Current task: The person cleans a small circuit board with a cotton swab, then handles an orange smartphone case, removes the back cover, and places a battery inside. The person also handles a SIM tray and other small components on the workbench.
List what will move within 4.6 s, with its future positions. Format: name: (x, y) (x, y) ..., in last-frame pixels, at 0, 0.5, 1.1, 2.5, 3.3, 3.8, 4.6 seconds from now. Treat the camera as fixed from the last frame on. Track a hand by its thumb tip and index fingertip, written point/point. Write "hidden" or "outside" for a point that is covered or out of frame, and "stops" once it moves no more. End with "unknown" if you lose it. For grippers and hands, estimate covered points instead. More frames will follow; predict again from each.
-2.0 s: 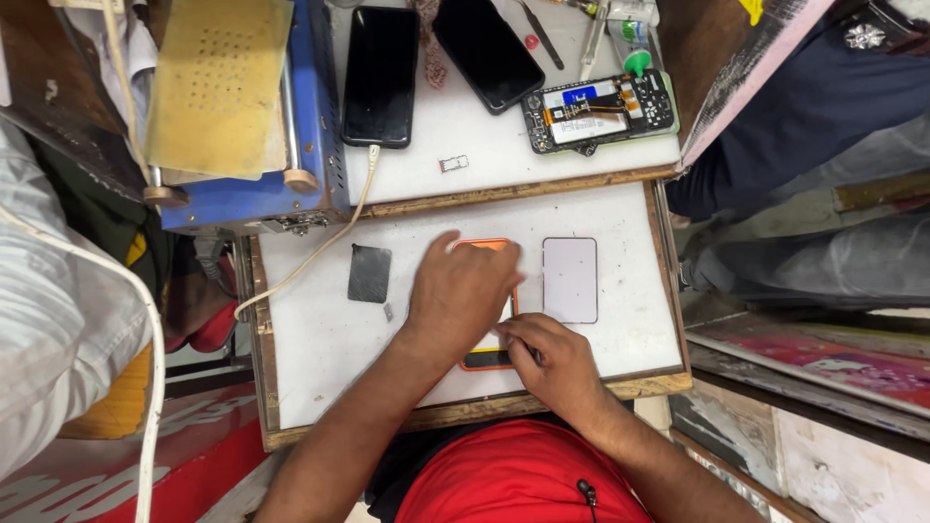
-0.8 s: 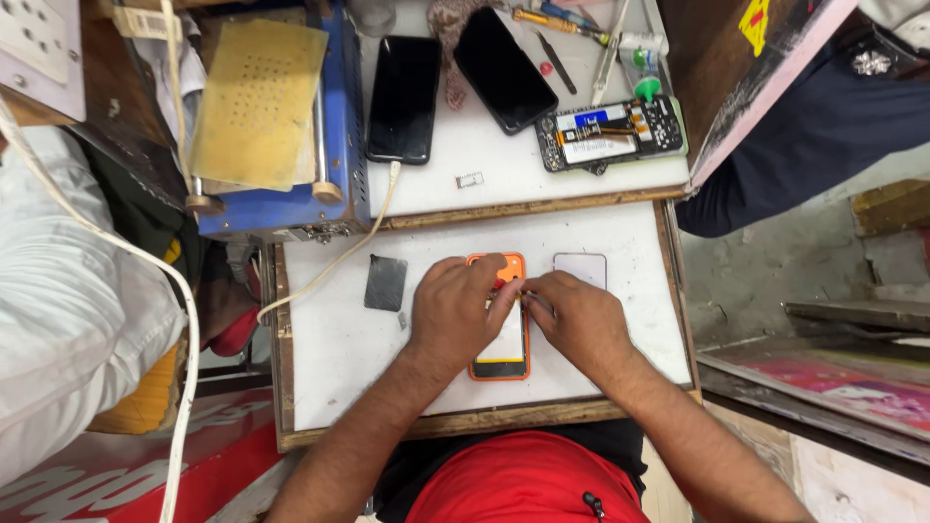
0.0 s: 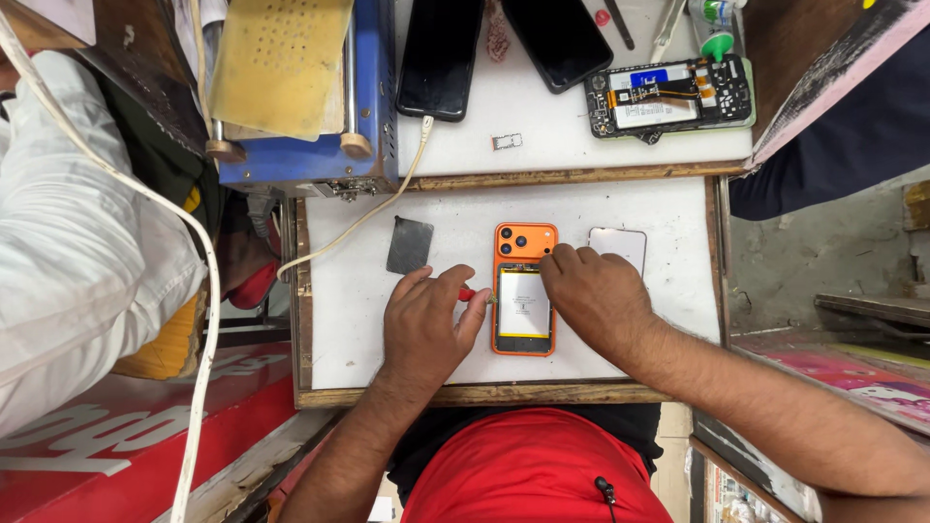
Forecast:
red-handled precision screwdriver: (469, 295) hidden hidden hidden hidden (481, 304) (454, 332)
left hand: (485, 294)/(468, 271) (497, 328)/(516, 308) (509, 321)/(522, 303) (500, 306)/(500, 280) (503, 304)/(507, 279) (504, 300)/(481, 283) (473, 328)/(447, 309)
right hand: (572, 284)/(568, 278) (566, 283)/(564, 275) (572, 276)/(577, 266) (529, 345)/(519, 332) (527, 334)/(518, 320) (518, 326)/(516, 302) (517, 318)/(516, 301)

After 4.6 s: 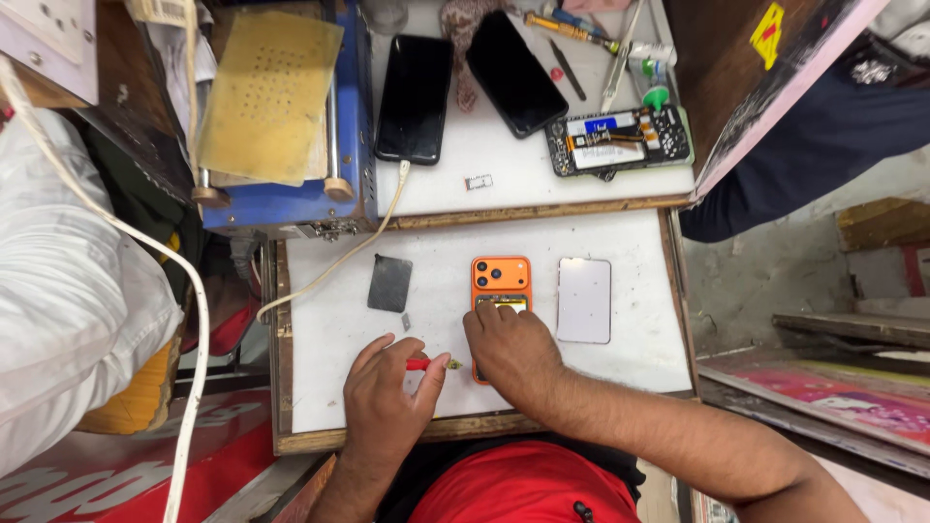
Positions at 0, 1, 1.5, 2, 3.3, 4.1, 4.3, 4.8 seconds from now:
red-handled precision screwdriver: (427, 365) (452, 323) (442, 322) (442, 318) (471, 332) hidden hidden hidden
orange smartphone with exposed battery: (501, 315) (500, 322) (496, 304) (493, 304) (497, 294) stops
left hand: (445, 360)/(418, 343) (462, 338)/(445, 296) (457, 320)/(434, 294) (453, 315)/(437, 296) (480, 339)/(458, 325) (472, 348)/(478, 326) stops
right hand: (487, 349)/(484, 333) (513, 386)/(523, 339) (509, 366)/(515, 341) (484, 333)/(481, 312) (502, 364)/(493, 344) (502, 366)/(494, 346) (495, 355)/(492, 336) (491, 350)/(491, 335)

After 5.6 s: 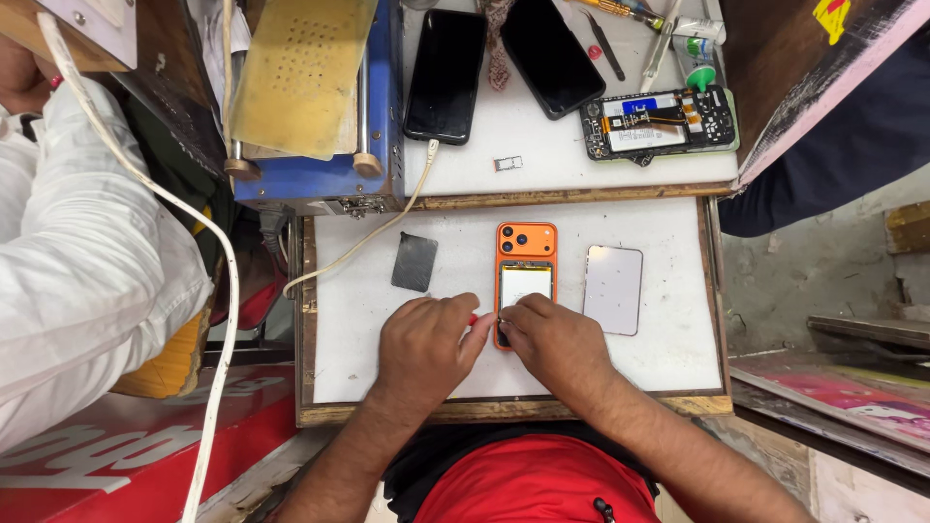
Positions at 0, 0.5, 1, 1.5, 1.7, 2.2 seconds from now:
red-handled precision screwdriver: (477, 320) (468, 342) hidden hidden hidden hidden
left hand: (493, 321)/(473, 303) (488, 344)/(467, 323) (491, 358)/(510, 338) (502, 351)/(498, 326) (511, 340)/(494, 325) (494, 357)/(503, 340)
right hand: (509, 330)/(507, 318) (506, 329)/(508, 314) (623, 297)/(621, 287) (549, 345)/(534, 327) (534, 355)/(517, 333) (534, 354)/(518, 333)

